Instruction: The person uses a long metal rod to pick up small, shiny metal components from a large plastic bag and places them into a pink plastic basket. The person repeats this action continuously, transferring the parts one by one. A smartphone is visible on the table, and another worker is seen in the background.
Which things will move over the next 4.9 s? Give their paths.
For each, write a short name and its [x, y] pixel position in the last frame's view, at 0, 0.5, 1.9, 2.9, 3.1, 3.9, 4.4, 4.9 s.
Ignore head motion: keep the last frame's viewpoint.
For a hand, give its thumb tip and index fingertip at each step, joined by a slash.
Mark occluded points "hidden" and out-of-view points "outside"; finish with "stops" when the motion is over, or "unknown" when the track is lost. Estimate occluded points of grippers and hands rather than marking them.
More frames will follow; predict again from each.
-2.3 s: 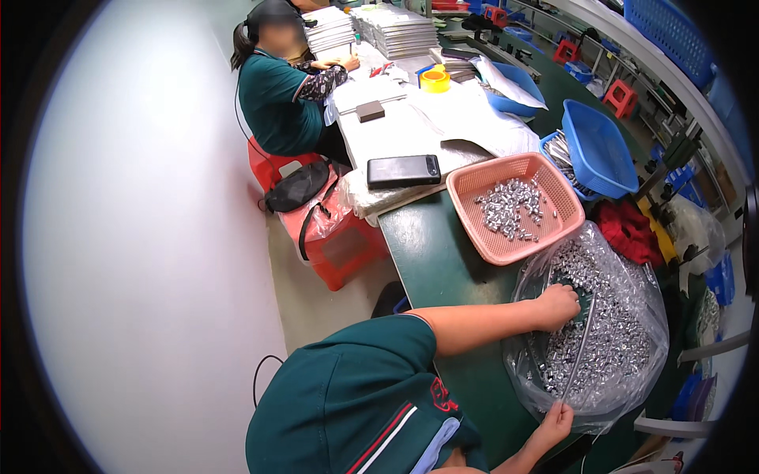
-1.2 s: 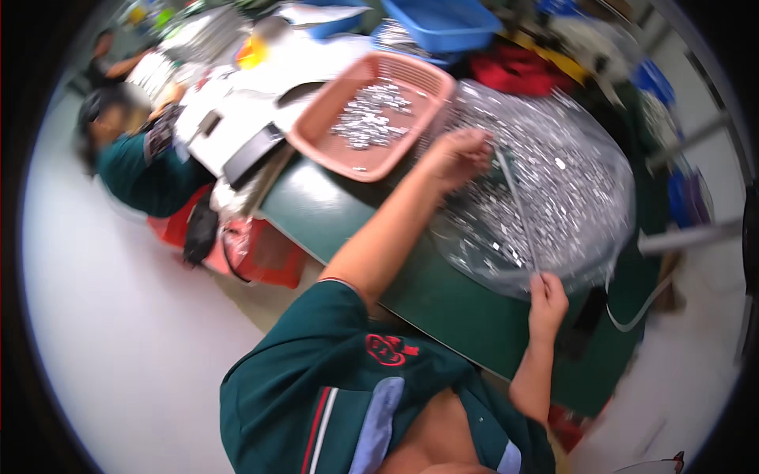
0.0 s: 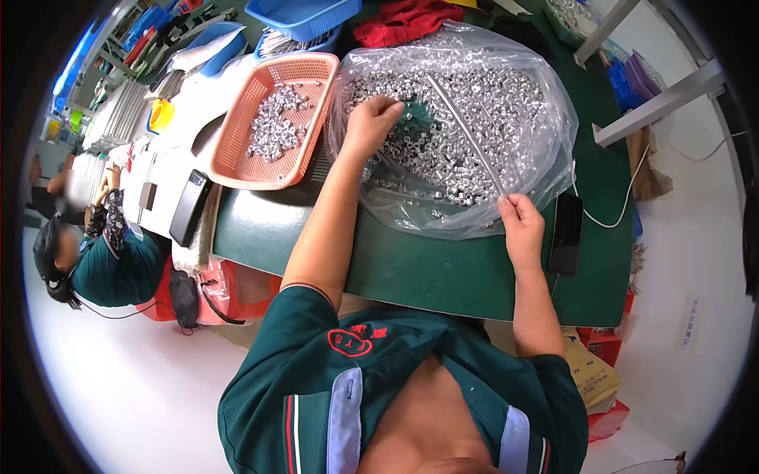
long thin metal rod: [468, 135] [461, 133] [438, 157] [322, 132] [340, 158] [505, 103] [490, 126] [480, 120]
left hand: [402, 106]/[400, 107] [403, 103]/[411, 97] [384, 100]/[392, 104] [302, 97]/[325, 103] [286, 84]/[303, 90] [401, 100]/[393, 90] [415, 120]/[411, 115] [419, 128]/[416, 122]
right hand: [501, 200]/[502, 203] [500, 203]/[501, 206] [479, 217]/[479, 223] [334, 154]/[333, 172] [361, 220]/[359, 242] [500, 176]/[494, 194] [493, 190]/[491, 204] [492, 192]/[494, 209]

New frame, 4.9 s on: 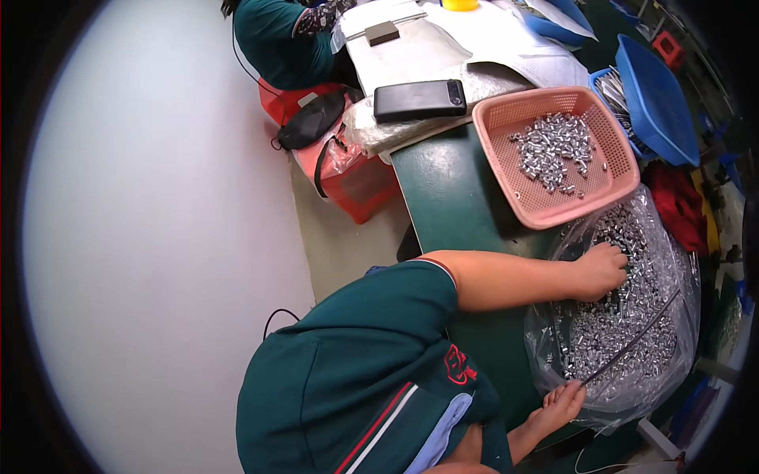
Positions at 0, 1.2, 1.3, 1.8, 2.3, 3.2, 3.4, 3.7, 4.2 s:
long thin metal rod: [633, 340] [619, 327] [620, 327] [621, 326] [625, 333] [631, 334] [624, 326] [620, 322] [598, 309]
left hand: [607, 287]/[611, 282] [647, 265]/[651, 265] [646, 263]/[649, 264] [648, 265]/[646, 262] [648, 299]/[651, 299] [608, 257]/[620, 246] [601, 253]/[607, 244] [617, 256]/[617, 249] [632, 227]/[635, 228]
right hand: [580, 381]/[567, 389] [577, 387]/[574, 380] [578, 387]/[575, 380] [577, 389]/[576, 382] [580, 388]/[574, 382] [581, 388]/[577, 377] [577, 385]/[574, 374] [574, 381]/[570, 372] [565, 378]/[565, 371]

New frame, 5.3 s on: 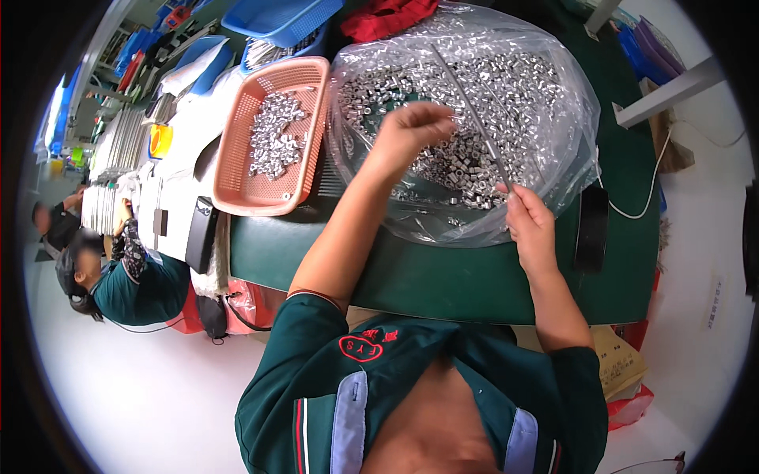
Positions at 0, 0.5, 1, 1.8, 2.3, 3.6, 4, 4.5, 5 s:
long thin metal rod: [476, 117] [467, 119] [460, 121] [430, 144] [429, 141] [438, 142] [444, 144] [455, 122] [451, 125]
left hand: [448, 128]/[450, 115] [406, 107]/[405, 95] [393, 106]/[397, 99] [346, 85]/[360, 76] [353, 85]/[366, 81] [364, 89]/[376, 84] [383, 98]/[390, 96] [377, 103]/[372, 93] [398, 108]/[397, 100]
right hand: [510, 198]/[498, 188] [506, 199]/[494, 192] [504, 200]/[494, 193] [489, 209]/[483, 202] [490, 207]/[485, 200] [499, 206]/[492, 197] stops

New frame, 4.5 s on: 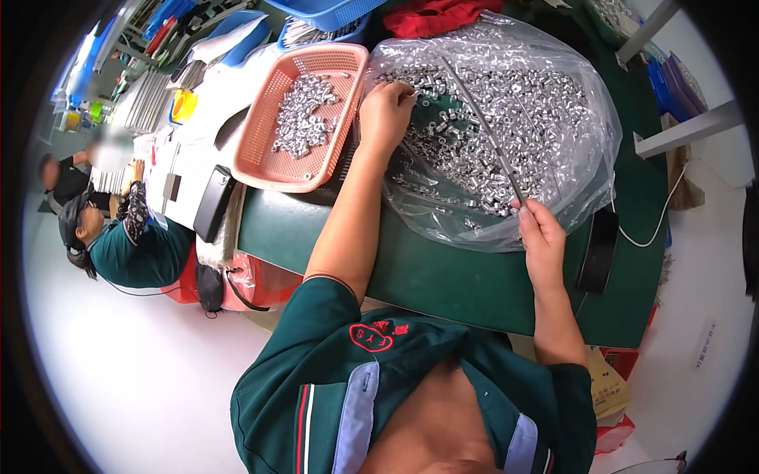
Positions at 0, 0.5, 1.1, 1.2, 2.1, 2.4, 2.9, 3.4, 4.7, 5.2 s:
long thin metal rod: [486, 128] [482, 131] [463, 140] [463, 139] [463, 148] [471, 153] [478, 132] [464, 145] [504, 120] [508, 118]
left hand: [411, 98]/[408, 88] [431, 107]/[430, 99] [390, 77]/[405, 76] [390, 77]/[405, 77] [403, 82]/[404, 86] [422, 92]/[418, 98] [414, 81]/[422, 82] [400, 73]/[407, 75] [521, 152]/[513, 162] [437, 99]/[428, 90]

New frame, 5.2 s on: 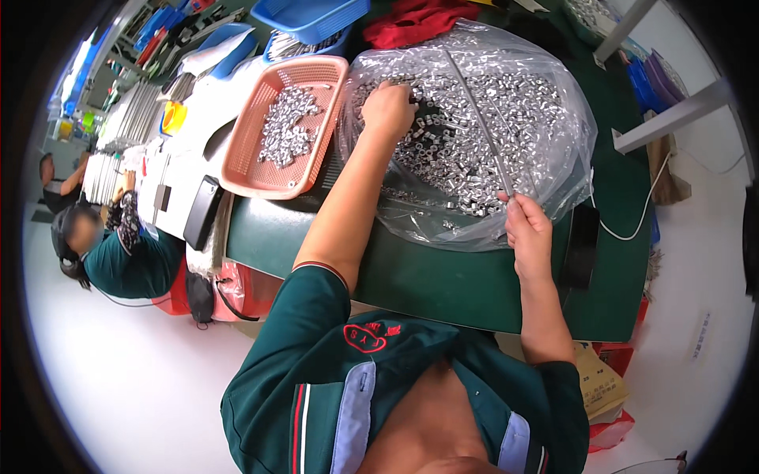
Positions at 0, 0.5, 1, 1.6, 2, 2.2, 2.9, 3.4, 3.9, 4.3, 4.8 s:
long thin metal rod: [483, 121] [472, 125] [436, 147] [434, 149] [437, 148] [434, 151] [439, 148] [440, 150] [440, 151] [438, 155] [432, 155]
left hand: [415, 106]/[407, 98] [408, 106]/[410, 103] [371, 87]/[380, 84] [377, 88]/[381, 87] [378, 88]/[381, 88] [376, 88]/[377, 89] [380, 93]/[384, 90] [378, 91]/[381, 89] [378, 92]/[375, 90] [374, 95]/[380, 98] [370, 93]/[379, 94]
right hand: [511, 202]/[500, 195] [504, 202]/[495, 195] [485, 213]/[479, 208] [488, 214]/[484, 206] [489, 212]/[486, 204] [481, 221]/[471, 219] [485, 214]/[480, 209] [487, 213]/[484, 206] [488, 212]/[489, 203] [488, 213]/[490, 205] [483, 219]/[472, 221]

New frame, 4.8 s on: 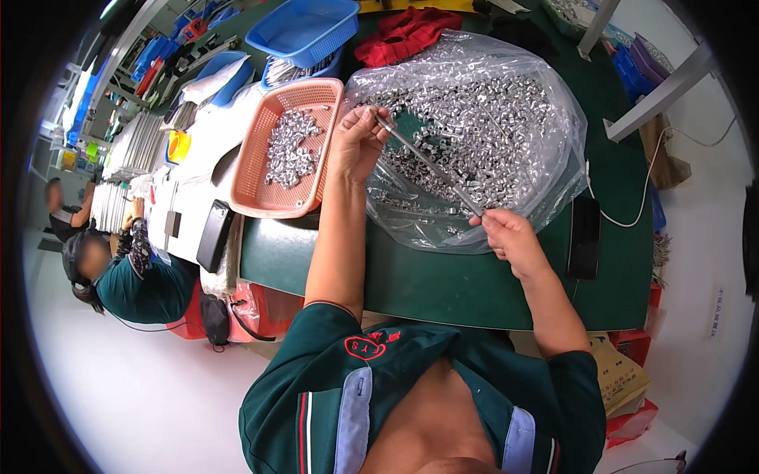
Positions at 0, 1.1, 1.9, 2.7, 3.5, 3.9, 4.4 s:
long thin metal rod: [431, 165] [437, 154] [437, 159] [444, 167] [455, 157] [447, 154] [457, 152]
left hand: [366, 110]/[374, 111] [363, 111]/[371, 104] [370, 111]/[377, 105] [375, 114]/[383, 108] [395, 104]/[408, 113] [386, 102]/[403, 105] [396, 100]/[410, 106]
right hand: [485, 222]/[474, 225] [493, 214]/[487, 208] [491, 215]/[493, 207] [488, 217]/[490, 209] [505, 209]/[504, 202] [501, 208]/[494, 217] [509, 204]/[503, 210]

